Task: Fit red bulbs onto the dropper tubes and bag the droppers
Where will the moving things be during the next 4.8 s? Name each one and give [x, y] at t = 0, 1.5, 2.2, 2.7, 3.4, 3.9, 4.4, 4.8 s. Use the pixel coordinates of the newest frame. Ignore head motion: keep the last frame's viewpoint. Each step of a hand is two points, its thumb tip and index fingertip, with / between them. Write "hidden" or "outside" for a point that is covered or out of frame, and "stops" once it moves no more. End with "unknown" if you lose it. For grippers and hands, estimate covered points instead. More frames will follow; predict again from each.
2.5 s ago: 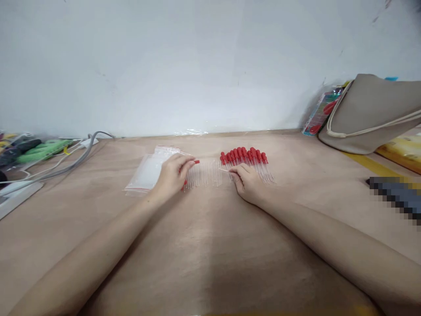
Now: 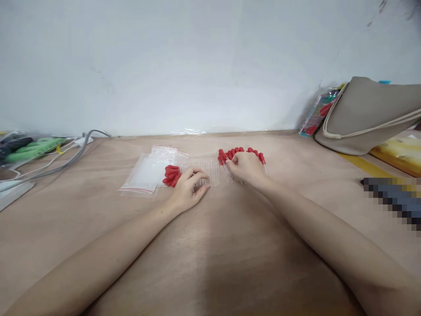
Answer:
red rubber bulb: hidden [169, 165] [208, 185] [211, 189] [209, 189] [209, 189] [221, 158] [217, 157]
clear glass dropper tube: hidden [218, 170] [220, 184] [221, 189] [219, 188] [217, 189] [227, 172] [222, 173]
left hand: [207, 184]/[209, 176] [180, 164]/[176, 165] [211, 187]/[212, 184] [213, 190]/[216, 190] [215, 191]/[215, 189] [215, 192]/[216, 189] [184, 163]/[185, 162] [176, 166]/[176, 167]
right hand: [230, 161]/[233, 169] [224, 173]/[223, 171] [228, 186]/[222, 183] [227, 189]/[222, 189] [224, 187]/[221, 189] [220, 188]/[222, 194] [225, 167]/[229, 172] [217, 164]/[221, 167]

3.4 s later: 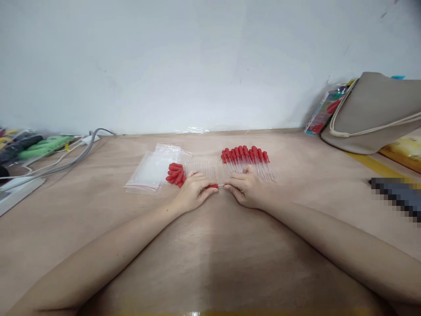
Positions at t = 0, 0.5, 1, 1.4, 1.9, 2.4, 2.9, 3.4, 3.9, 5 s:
red rubber bulb: [212, 186] [213, 185] [224, 155] [220, 154] [217, 157] stops
clear glass dropper tube: [222, 186] [221, 186] [231, 169] [226, 170] [221, 171] stops
red rubber bulb: hidden hidden hidden hidden hidden [172, 161] [210, 177] [211, 180] [212, 185] [227, 151]
clear glass dropper tube: hidden hidden hidden hidden hidden [216, 172] [229, 162] [227, 180] [223, 185] [233, 167]
left hand: [218, 189]/[218, 187] [218, 190]/[219, 187] [188, 161]/[188, 160] [180, 164]/[180, 165] [179, 163]/[178, 166] [177, 162]/[177, 161] [212, 178]/[214, 177] [215, 183]/[215, 180] [216, 187]/[217, 186] [182, 159]/[180, 161]
right hand: [227, 185]/[225, 187] [223, 186]/[225, 192] [228, 165]/[232, 170] [220, 162]/[224, 165] [222, 161]/[227, 166] [217, 165]/[222, 169] [231, 165]/[231, 164] [233, 184]/[226, 181] [230, 185]/[224, 187] [233, 157]/[236, 164]

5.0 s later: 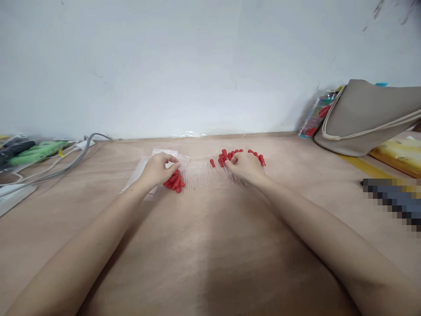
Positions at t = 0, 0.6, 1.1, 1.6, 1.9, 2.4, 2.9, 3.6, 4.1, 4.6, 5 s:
red rubber bulb: hidden hidden [168, 171] [191, 176] [208, 180] [206, 181] [205, 187] [203, 191] [206, 192] [230, 152] [232, 153]
clear glass dropper tube: hidden hidden [212, 177] [222, 171] [224, 178] [222, 180] [218, 188] [216, 190] [215, 191] [238, 166] [237, 168]
left hand: [179, 164]/[178, 165] [179, 170]/[176, 172] [175, 171]/[171, 173] unknown
right hand: [230, 161]/[233, 168] [222, 162]/[228, 168] [215, 175]/[217, 179] [226, 174]/[222, 170] [235, 182]/[226, 177] [232, 184]/[224, 180] [227, 190]/[221, 189] [221, 190]/[218, 192] [218, 190]/[220, 197] [235, 161]/[241, 168] [234, 163]/[240, 171]

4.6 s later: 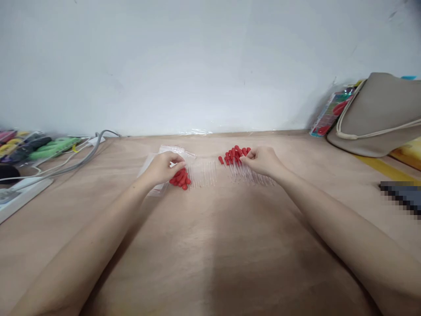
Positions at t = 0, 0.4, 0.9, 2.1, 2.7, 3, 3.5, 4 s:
red rubber bulb: [237, 150] [239, 151] [251, 142] hidden hidden hidden hidden hidden
clear glass dropper tube: [245, 164] [243, 167] [254, 157] hidden hidden hidden hidden hidden
red rubber bulb: hidden hidden [175, 167] [184, 160] [209, 181] [207, 179] [212, 188] [211, 189]
clear glass dropper tube: hidden hidden hidden [211, 176] [225, 178] [223, 180] [223, 189] [222, 189]
left hand: [187, 164]/[185, 167] [187, 170]/[183, 175] [191, 173]/[183, 174] [192, 163]/[186, 163] [213, 184]/[214, 179] [211, 182]/[213, 179] [214, 191]/[216, 190] [215, 192]/[216, 190]
right hand: [242, 160]/[249, 167] [241, 161]/[247, 169] [249, 152]/[257, 162] [214, 171]/[215, 171] [236, 182]/[230, 180] [232, 186]/[228, 184] [232, 188]/[230, 191] [229, 188]/[232, 194]

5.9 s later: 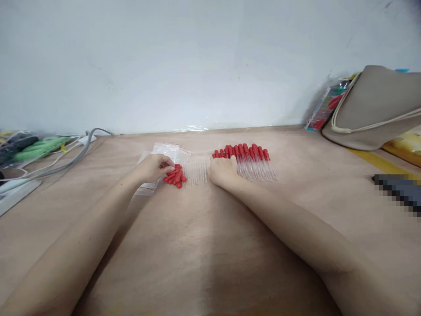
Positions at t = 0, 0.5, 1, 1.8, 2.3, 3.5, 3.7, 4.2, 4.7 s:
red rubber bulb: [168, 167] [177, 152] [207, 179] [209, 187] [208, 185] [216, 165] [222, 153] hidden hidden
clear glass dropper tube: [209, 172] [219, 166] [222, 175] [221, 185] [220, 183] [227, 176] [228, 168] hidden hidden
left hand: [173, 168]/[173, 170] [176, 155]/[180, 149] [211, 181]/[211, 181] [213, 188]/[215, 191] [212, 187]/[214, 189] [200, 171]/[201, 162] [185, 160]/[181, 162] [176, 181]/[177, 167] [178, 182]/[180, 171]
right hand: [213, 167]/[214, 172] [225, 169]/[222, 168] [231, 179]/[227, 178] [227, 184]/[224, 187] [230, 181]/[225, 184] [227, 176]/[232, 184] [228, 158]/[231, 168] [213, 160]/[220, 163] [208, 166]/[213, 168]

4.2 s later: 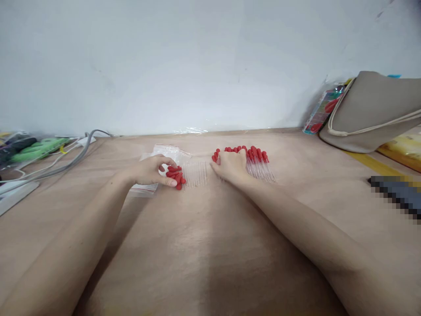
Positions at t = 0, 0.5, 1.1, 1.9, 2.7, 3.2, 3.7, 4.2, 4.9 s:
red rubber bulb: hidden hidden [166, 164] [203, 178] [206, 180] [210, 188] [208, 188] [207, 187] [223, 152]
clear glass dropper tube: hidden [206, 174] [206, 169] [222, 178] [218, 181] [219, 187] [218, 187] [216, 187] [227, 168]
left hand: [176, 182]/[177, 169] [178, 183]/[180, 173] [174, 163]/[174, 164] [207, 181]/[207, 179] [209, 182]/[209, 180] [212, 189]/[212, 190] [214, 191]/[210, 190] [212, 189]/[210, 188] [180, 162]/[177, 156]
right hand: [213, 162]/[219, 165] [208, 168]/[213, 170] [206, 168]/[210, 169] [228, 181]/[223, 178] [225, 186]/[220, 184] [226, 186]/[221, 187] [223, 186]/[220, 189] [218, 186]/[221, 189] [227, 156]/[229, 165]

